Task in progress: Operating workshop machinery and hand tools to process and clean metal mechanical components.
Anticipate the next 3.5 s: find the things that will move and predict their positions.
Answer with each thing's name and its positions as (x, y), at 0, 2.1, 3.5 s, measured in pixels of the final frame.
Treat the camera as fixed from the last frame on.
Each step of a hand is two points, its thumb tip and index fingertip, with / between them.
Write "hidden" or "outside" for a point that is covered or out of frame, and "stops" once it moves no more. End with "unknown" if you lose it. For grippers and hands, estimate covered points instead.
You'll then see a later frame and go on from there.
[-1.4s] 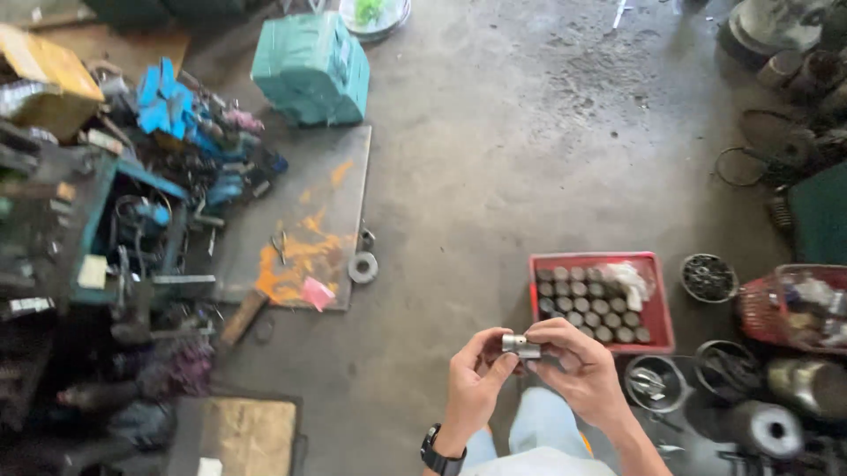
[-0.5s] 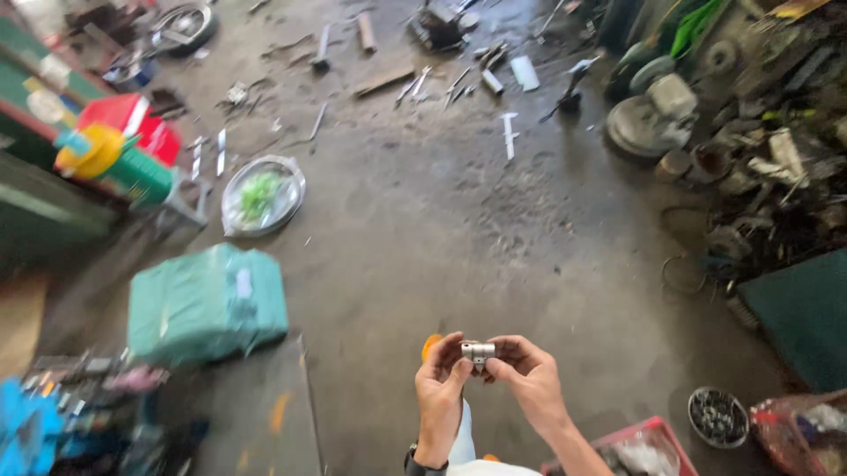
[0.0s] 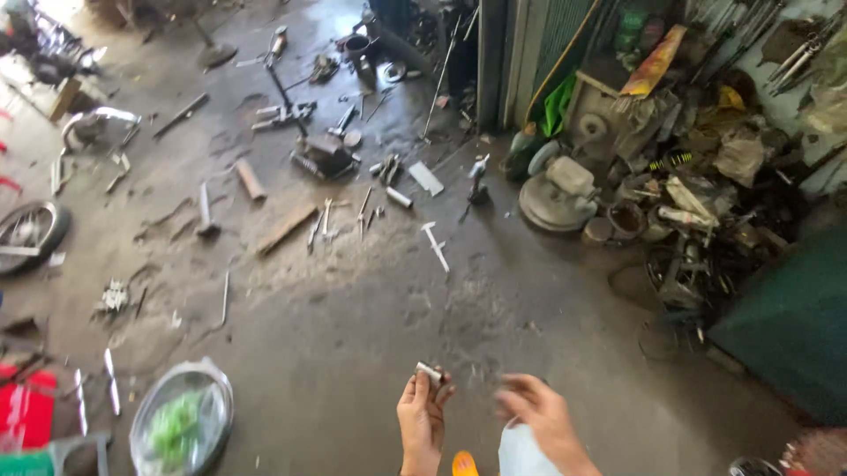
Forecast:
small cylindrical steel part: (429, 373) (390, 165) (405, 105)
green air blow gun: hidden outside (464, 125)
coiled white air hose: hidden outside (566, 100)
left hand: (420, 375)/(429, 370) (387, 161)/(384, 165) (400, 105)/(405, 100)
right hand: (509, 399)/(504, 383) outside (458, 114)/(461, 119)

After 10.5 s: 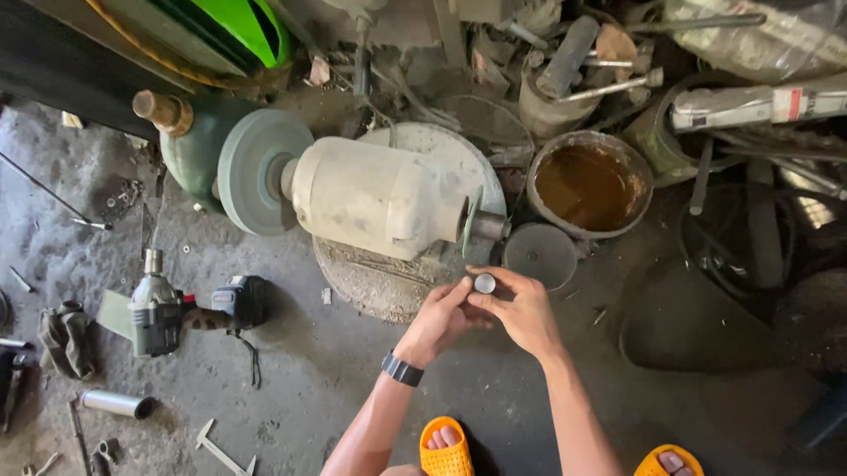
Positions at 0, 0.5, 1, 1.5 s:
small cylindrical steel part: (483, 284) (477, 277) (486, 268) (484, 266)
left hand: (464, 275)/(480, 289) (488, 291)/(477, 272) (475, 277)/(475, 268) (473, 275)/(474, 268)
right hand: (463, 299)/(469, 273) (478, 291)/(482, 272) (475, 281)/(487, 263) (477, 280)/(488, 264)

